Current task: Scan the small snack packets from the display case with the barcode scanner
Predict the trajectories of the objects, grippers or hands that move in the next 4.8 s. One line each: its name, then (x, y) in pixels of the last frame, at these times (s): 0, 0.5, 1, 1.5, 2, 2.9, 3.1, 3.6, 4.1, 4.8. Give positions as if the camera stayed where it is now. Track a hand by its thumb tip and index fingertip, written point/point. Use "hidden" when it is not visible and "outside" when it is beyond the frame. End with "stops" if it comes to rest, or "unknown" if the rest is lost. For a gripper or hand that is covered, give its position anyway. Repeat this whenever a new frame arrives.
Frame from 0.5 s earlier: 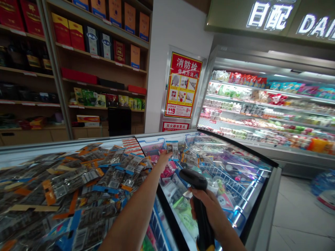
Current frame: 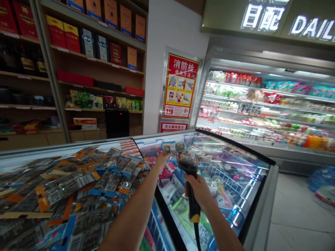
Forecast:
black and yellow barcode scanner: (192, 185) (194, 200) (193, 198) (193, 197) (196, 194) (221, 190) (222, 190) (220, 191) (217, 191) (205, 194)
blue-edged snack packet: (169, 150) (169, 151) (169, 150) (169, 150) (169, 149) (130, 145) hidden hidden hidden hidden
orange-edged snack packet: hidden hidden hidden hidden hidden hidden hidden (185, 165) (181, 168) (175, 156)
left hand: (172, 153)/(173, 151) (172, 154)/(172, 151) (172, 154)/(172, 151) (172, 153)/(171, 152) (171, 152)/(171, 151) (139, 148)/(136, 139) (179, 153)/(179, 147) (183, 162)/(180, 162) (180, 164)/(183, 167) (175, 155)/(167, 146)
right hand: (185, 175)/(187, 183) (187, 185)/(188, 196) (186, 185)/(187, 195) (186, 184)/(186, 193) (190, 180)/(190, 190) (213, 175)/(215, 183) (215, 176)/(216, 184) (212, 177)/(213, 185) (209, 177)/(210, 186) (199, 180)/(196, 186)

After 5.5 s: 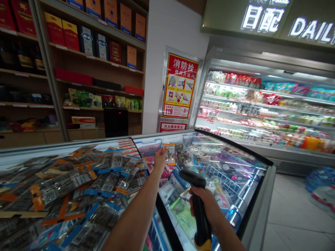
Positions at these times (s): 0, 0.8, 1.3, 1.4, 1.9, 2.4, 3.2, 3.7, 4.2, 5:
black and yellow barcode scanner: (198, 204) (195, 204) (196, 202) (196, 201) (211, 195) (227, 188) (249, 190) (215, 185) (201, 188) (198, 199)
orange-edged snack packet: (169, 153) (170, 154) (170, 154) (169, 153) (158, 145) (104, 148) hidden hidden hidden hidden
blue-edged snack packet: hidden hidden hidden hidden hidden hidden (194, 165) (163, 170) (168, 165) (168, 149)
left hand: (168, 149)/(167, 147) (169, 149)/(168, 146) (169, 149)/(169, 147) (169, 149)/(168, 147) (155, 139)/(155, 141) (117, 148)/(113, 141) (202, 165)/(196, 157) (166, 166)/(158, 162) (169, 166)/(166, 162) (169, 150)/(167, 150)
right hand: (192, 186)/(190, 194) (189, 187)/(188, 197) (190, 187)/(187, 195) (190, 186)/(187, 194) (202, 179)/(203, 191) (219, 173)/(221, 180) (240, 178)/(240, 184) (208, 171)/(206, 177) (195, 174)/(194, 181) (192, 182)/(189, 190)

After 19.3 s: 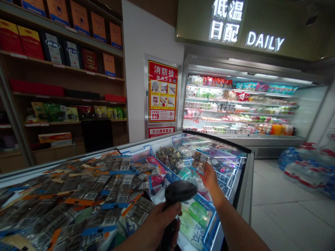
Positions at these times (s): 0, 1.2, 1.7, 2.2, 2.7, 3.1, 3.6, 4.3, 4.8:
black and yellow barcode scanner: (174, 211) (174, 208) (167, 205) (165, 203) (159, 207) (138, 211) (116, 222) (108, 221) (119, 221)
blue-edged snack packet: (199, 161) (199, 162) (197, 161) (196, 162) (197, 169) (214, 167) (219, 171) stops
orange-edged snack packet: (146, 221) (146, 221) (146, 221) (146, 221) (146, 221) (146, 221) (146, 221) (142, 223) (173, 194)
left hand: (182, 202)/(181, 216) (181, 192)/(182, 205) (173, 187)/(175, 201) (173, 185)/(175, 200) (169, 187)/(171, 197) (153, 187)/(155, 197) (132, 193)/(138, 202) (123, 192)/(127, 202) (135, 195)/(137, 206)
right hand: (205, 163)/(203, 161) (204, 161)/(202, 160) (202, 162)/(200, 160) (201, 162)/(198, 161) (200, 165)/(198, 166) (210, 163)/(212, 161) (195, 171)/(194, 167) (149, 205)/(157, 204) (181, 194)/(179, 187)

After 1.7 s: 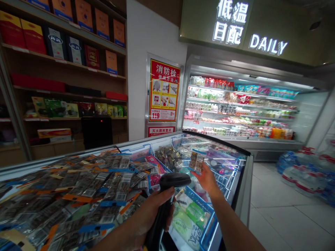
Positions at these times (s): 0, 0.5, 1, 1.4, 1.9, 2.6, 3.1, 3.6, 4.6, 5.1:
black and yellow barcode scanner: (165, 204) (164, 202) (158, 206) (137, 209) (114, 220) (106, 218) (117, 219) (134, 219) (139, 193) (147, 194)
blue-edged snack packet: (196, 161) (195, 162) (196, 170) (213, 168) (218, 172) stops
orange-edged snack packet: hidden hidden hidden (145, 220) (145, 220) (137, 224) (172, 194) (183, 172) (165, 191) (182, 185)
left hand: (172, 186)/(174, 200) (173, 184)/(174, 200) (168, 186)/(170, 196) (153, 185)/(154, 196) (131, 190)/(137, 200) (123, 189)/(126, 200) (134, 193)/(136, 204) (147, 195)/(149, 206) (149, 174)/(151, 184) (157, 176)/(158, 186)
right hand: (201, 162)/(200, 160) (201, 162)/(198, 161) (199, 166)/(197, 166) (209, 164)/(212, 162) (194, 171)/(193, 167) (147, 203)/(155, 203) (180, 193)/(178, 187) (183, 165)/(183, 164) (175, 186)/(178, 192) (185, 176)/(193, 179)

